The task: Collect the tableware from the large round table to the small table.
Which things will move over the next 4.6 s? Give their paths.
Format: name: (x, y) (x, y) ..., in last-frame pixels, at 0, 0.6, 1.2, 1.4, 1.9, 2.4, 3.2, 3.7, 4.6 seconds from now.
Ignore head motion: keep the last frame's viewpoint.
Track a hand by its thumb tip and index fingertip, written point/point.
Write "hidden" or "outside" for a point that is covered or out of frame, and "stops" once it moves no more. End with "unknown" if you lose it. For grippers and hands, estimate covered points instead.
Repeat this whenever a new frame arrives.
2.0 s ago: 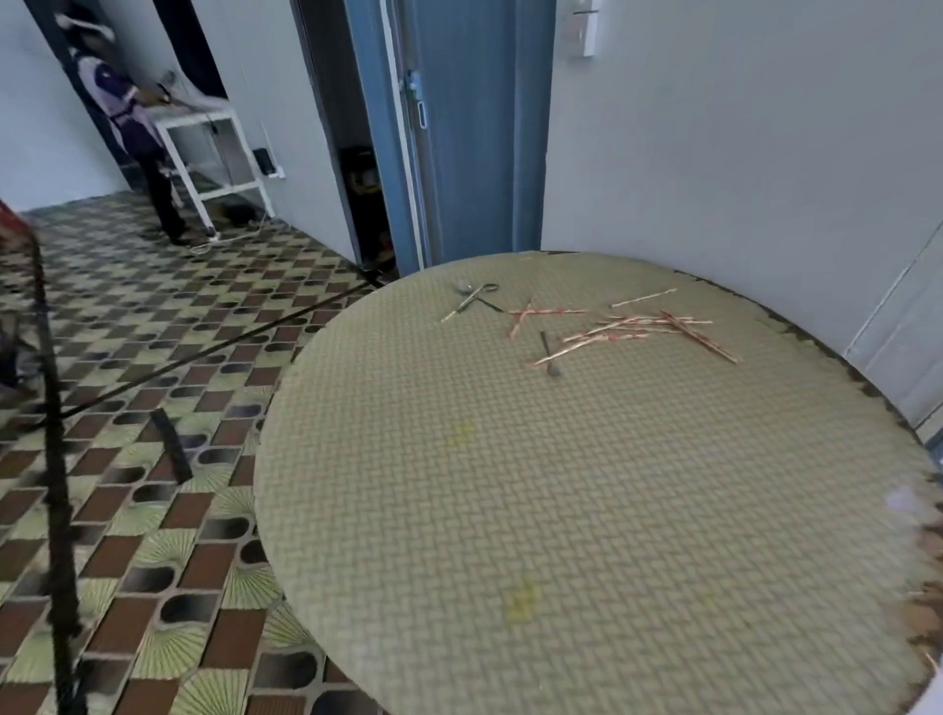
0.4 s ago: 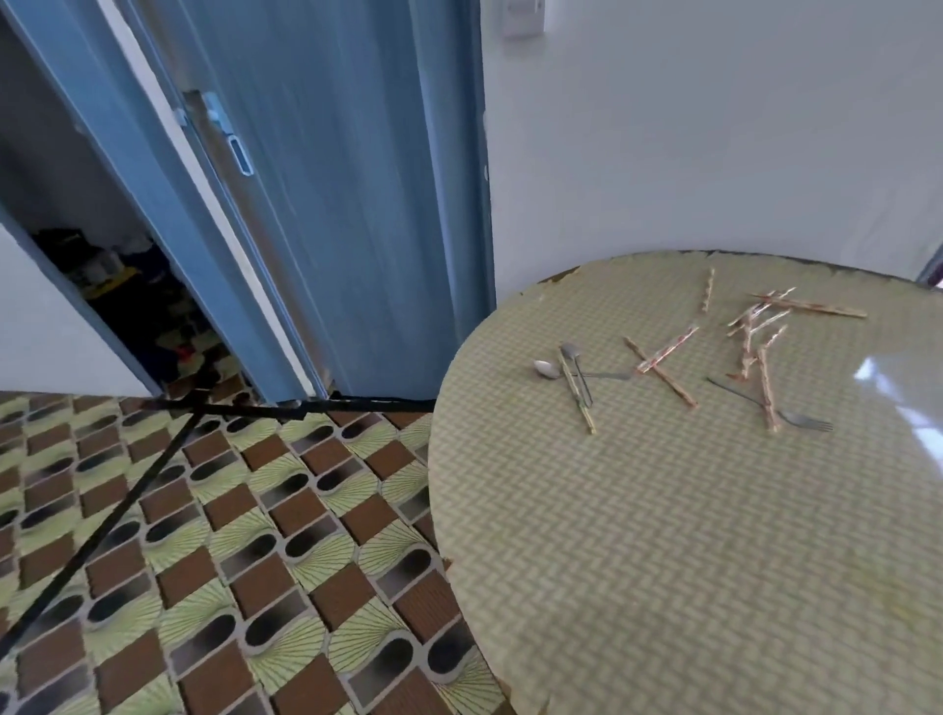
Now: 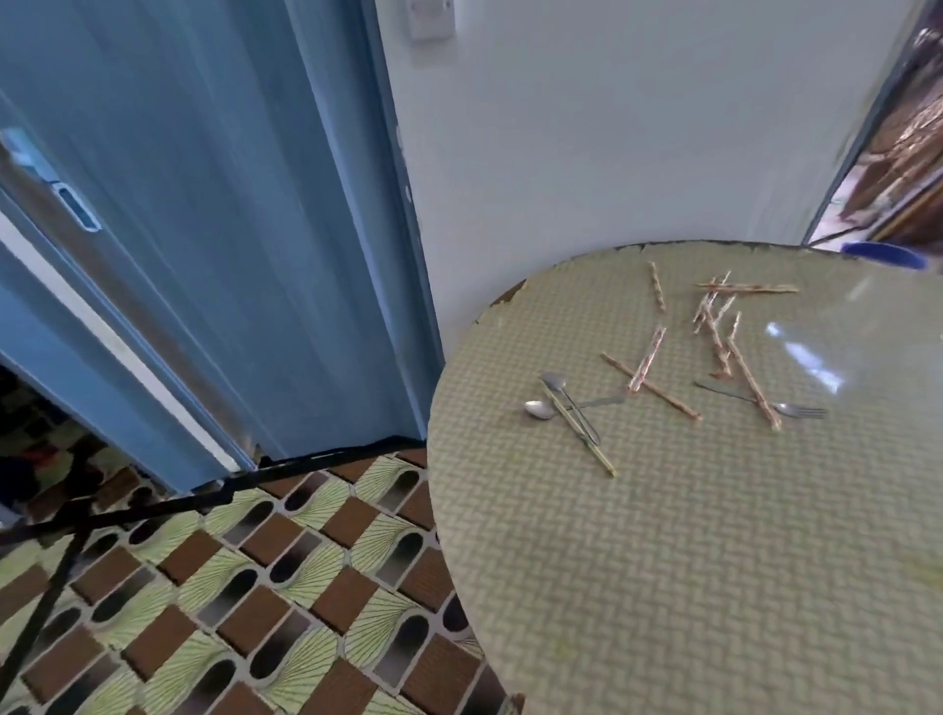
metal spoon: (560, 407) (560, 407) (550, 414) (547, 408) (574, 368) (583, 331) (662, 397) (751, 390) (768, 408)
metal spoon: (569, 402) (569, 402) (560, 389) (574, 385) (609, 396) (669, 340) (772, 408) (803, 449) (828, 477)
pale wrapped chopsticks: (579, 431) (579, 431) (579, 431) (579, 431) (609, 391) (663, 341) (780, 413) (816, 459) (845, 490)
red-printed wrapped chopsticks: (647, 358) (647, 358) (647, 358) (647, 358) (647, 358) (647, 347) (780, 417) (814, 458) (844, 488)
red-printed wrapped chopsticks: (651, 386) (651, 386) (651, 386) (651, 386) (651, 386) (651, 386) (657, 395) (740, 380) (774, 400)

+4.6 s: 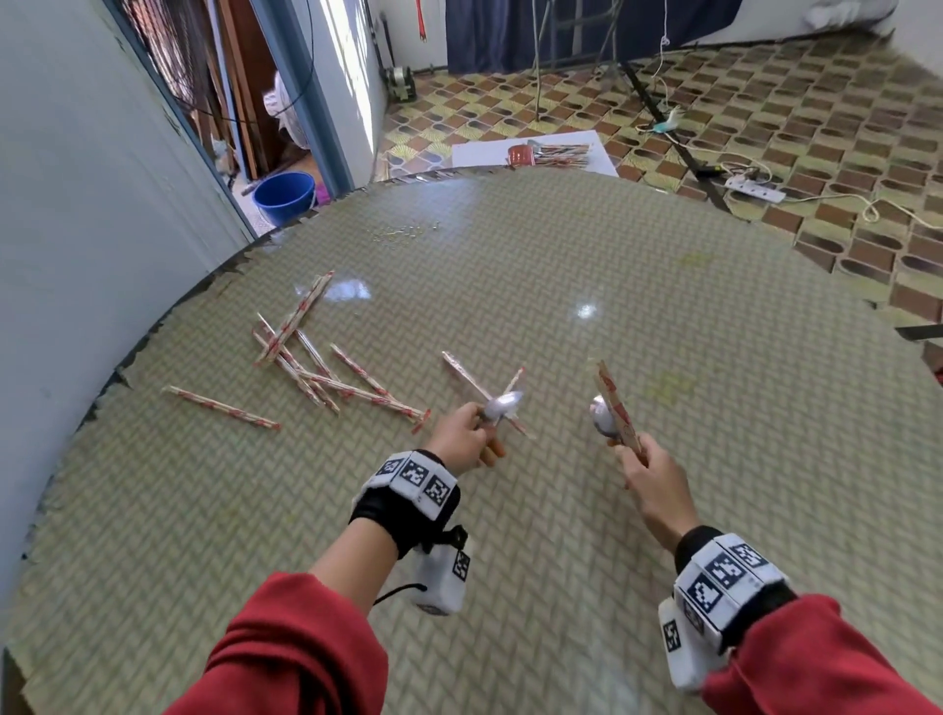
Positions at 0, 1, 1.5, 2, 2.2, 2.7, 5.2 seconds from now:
metal spoon: (494, 410) (418, 562) (387, 591) hidden hidden hidden hidden
metal spoon: (606, 419) (500, 428) (559, 467) hidden hidden hidden hidden
pale wrapped chopsticks: (619, 413) (497, 406) (566, 434) hidden hidden hidden hidden
red-printed wrapped chopsticks: (622, 414) (499, 408) (575, 443) hidden hidden hidden hidden
red-printed wrapped chopsticks: (498, 404) (432, 524) (406, 554) hidden hidden hidden hidden
metal fork: (492, 414) (438, 522) (410, 543) hidden hidden hidden hidden
red-printed wrapped chopsticks: (483, 392) (485, 426) (565, 462) hidden hidden hidden hidden
left hand: (490, 425)/(498, 426) (444, 549)/(450, 551) (421, 586)/(421, 599) unknown
right hand: (619, 445)/(608, 457) (496, 466)/(516, 434) (569, 477)/(559, 497) unknown

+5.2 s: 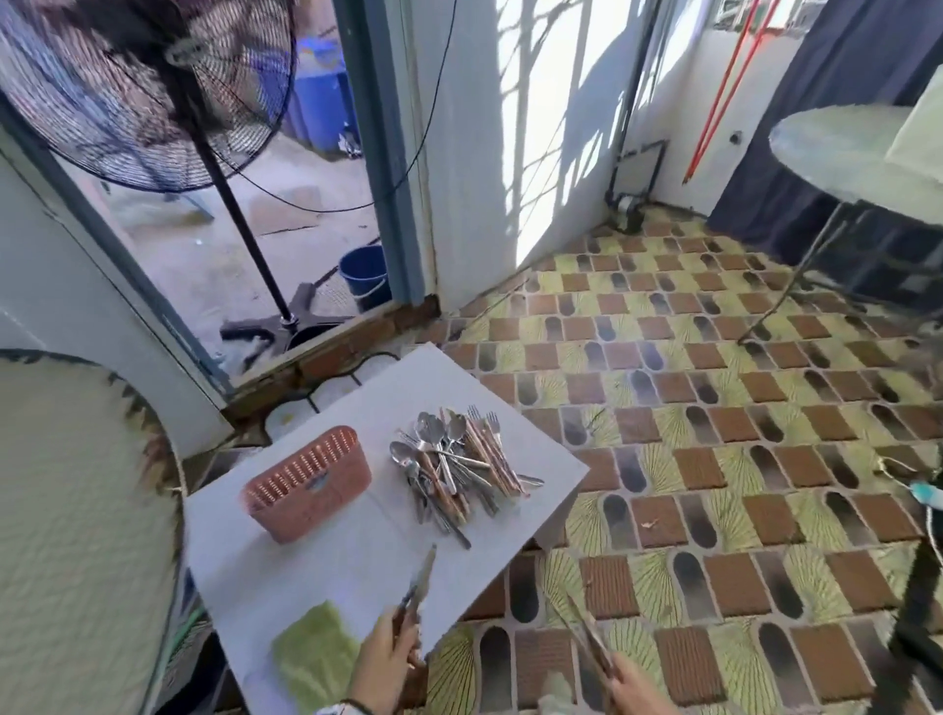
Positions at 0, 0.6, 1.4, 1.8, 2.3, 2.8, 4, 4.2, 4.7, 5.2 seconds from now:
metal spoon: hidden (433, 452) (437, 477) (434, 478) (434, 478) (434, 478) hidden hidden hidden hidden

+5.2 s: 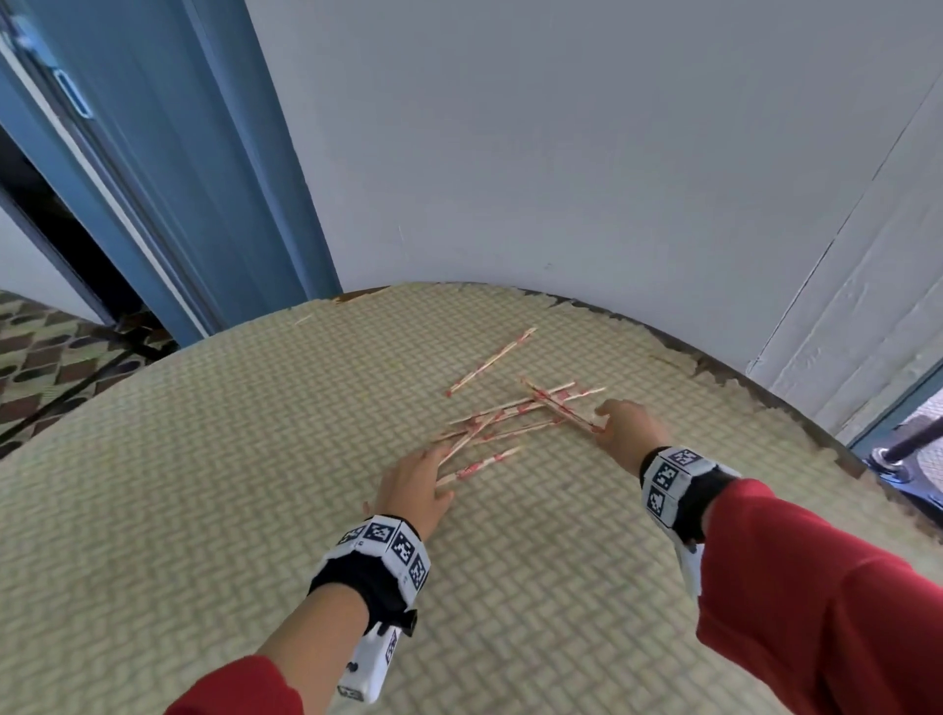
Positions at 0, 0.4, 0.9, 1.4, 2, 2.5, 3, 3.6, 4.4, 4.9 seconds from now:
red-printed wrapped chopsticks: (492, 361) (492, 361) (492, 361) (492, 361) (499, 353) (495, 407) hidden hidden hidden hidden
red-printed wrapped chopsticks: (569, 411) (554, 409) (516, 402) (523, 418) (486, 384) (499, 397) hidden hidden hidden hidden
two wrapped chopstick packs: (457, 458) (432, 482) (391, 438) (397, 438) (341, 437) (316, 465) hidden hidden hidden hidden
bunch of wrapped chopsticks: (519, 413) (519, 413) (510, 426) (518, 431) (480, 385) (493, 402) hidden hidden hidden hidden
left hand: (453, 479)/(451, 440) (438, 483)/(436, 472) (377, 466)/(370, 483) (385, 465)/(386, 485) (331, 471)/(338, 490) (304, 513)/(317, 525) unknown
right hand: (596, 428)/(600, 410) (590, 425)/(583, 414) (526, 412)/(518, 400) (525, 431)/(523, 412) (479, 380)/(457, 368) (502, 400)/(483, 380) unknown

